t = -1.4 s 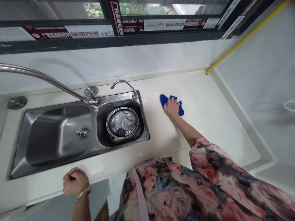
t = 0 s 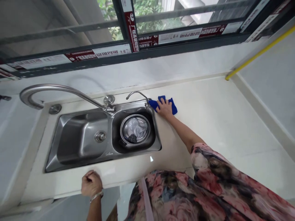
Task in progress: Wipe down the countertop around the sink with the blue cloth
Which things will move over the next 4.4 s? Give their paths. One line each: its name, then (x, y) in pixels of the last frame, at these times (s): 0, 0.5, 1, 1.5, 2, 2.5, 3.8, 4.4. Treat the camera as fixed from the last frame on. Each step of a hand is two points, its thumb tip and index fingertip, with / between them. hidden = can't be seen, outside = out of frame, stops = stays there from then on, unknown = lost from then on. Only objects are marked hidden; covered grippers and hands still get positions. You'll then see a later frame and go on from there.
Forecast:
blue cloth: (163, 105) (163, 119) (156, 98) (160, 111) (139, 151) (101, 213) outside hidden
left hand: (90, 174)/(92, 172) (91, 175)/(93, 171) (90, 176)/(92, 172) (92, 176)/(94, 172) (103, 180)/(108, 175) outside/(100, 208) outside unknown
right hand: (158, 107)/(157, 101) (162, 120)/(160, 116) (151, 102)/(149, 97) (153, 115)/(153, 110) (136, 143)/(131, 145) (91, 203)/(92, 212) outside unknown

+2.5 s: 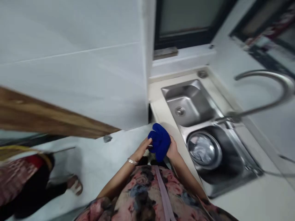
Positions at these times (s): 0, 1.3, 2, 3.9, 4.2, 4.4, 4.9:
blue cloth: (159, 141) (44, 195) outside (35, 201) (59, 185) (90, 175) outside
left hand: (152, 138)/(156, 136) (13, 218)/(39, 200) outside outside/(30, 191) outside/(49, 182) (52, 190)/(91, 173) (143, 158)/(148, 153)
right hand: (167, 132)/(156, 132) (53, 179)/(62, 180) outside (60, 183)/(69, 165) (76, 186)/(83, 176) (94, 175)/(96, 170) outside

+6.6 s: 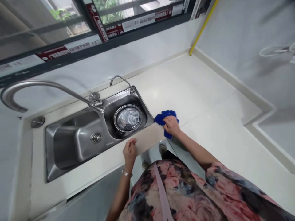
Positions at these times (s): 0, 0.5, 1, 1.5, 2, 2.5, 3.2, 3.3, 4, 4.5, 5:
blue cloth: (166, 120) (200, 104) (158, 113) (155, 113) (166, 92) (167, 116) (163, 83) (165, 79) (164, 105) (174, 99) (168, 74)
left hand: (132, 142)/(135, 140) (157, 121)/(160, 120) (128, 128)/(131, 126) (132, 137)/(137, 135) (134, 132)/(137, 130) (146, 99)/(149, 99) (150, 98)/(152, 98) stops
right hand: (166, 124)/(162, 120) (192, 106)/(195, 100) (154, 118)/(154, 114) (152, 119)/(149, 111) (161, 93)/(162, 87) (168, 124)/(162, 117) (161, 87)/(159, 82) (161, 81)/(161, 76) (161, 112)/(158, 104) (174, 104)/(170, 98) (161, 77)/(165, 71)

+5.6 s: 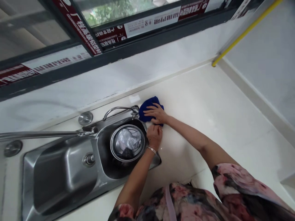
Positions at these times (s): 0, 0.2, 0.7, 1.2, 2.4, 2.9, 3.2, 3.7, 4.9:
blue cloth: (150, 109) (161, 115) (173, 110) (140, 105) (144, 106) (145, 111) (149, 115) hidden (156, 134)
left hand: (158, 128)/(159, 129) (162, 130)/(163, 131) (161, 130)/(164, 130) (162, 131)/(163, 130) (163, 131)/(165, 130) (163, 131)/(164, 132) (166, 134)/(165, 136) (167, 133)/(168, 132) (165, 155)/(168, 152)
right hand: (152, 119)/(144, 116) (164, 124)/(156, 124) (171, 111)/(167, 108) (138, 113)/(135, 110) (146, 105)/(141, 100) (141, 115)/(141, 113) (144, 121)/(143, 119) unknown

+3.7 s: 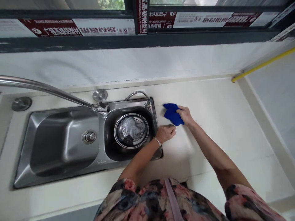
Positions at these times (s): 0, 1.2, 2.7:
blue cloth: hidden (164, 128) (116, 187)
left hand: (173, 130)/(174, 130) (167, 149)/(170, 148) (115, 193)/(116, 173)

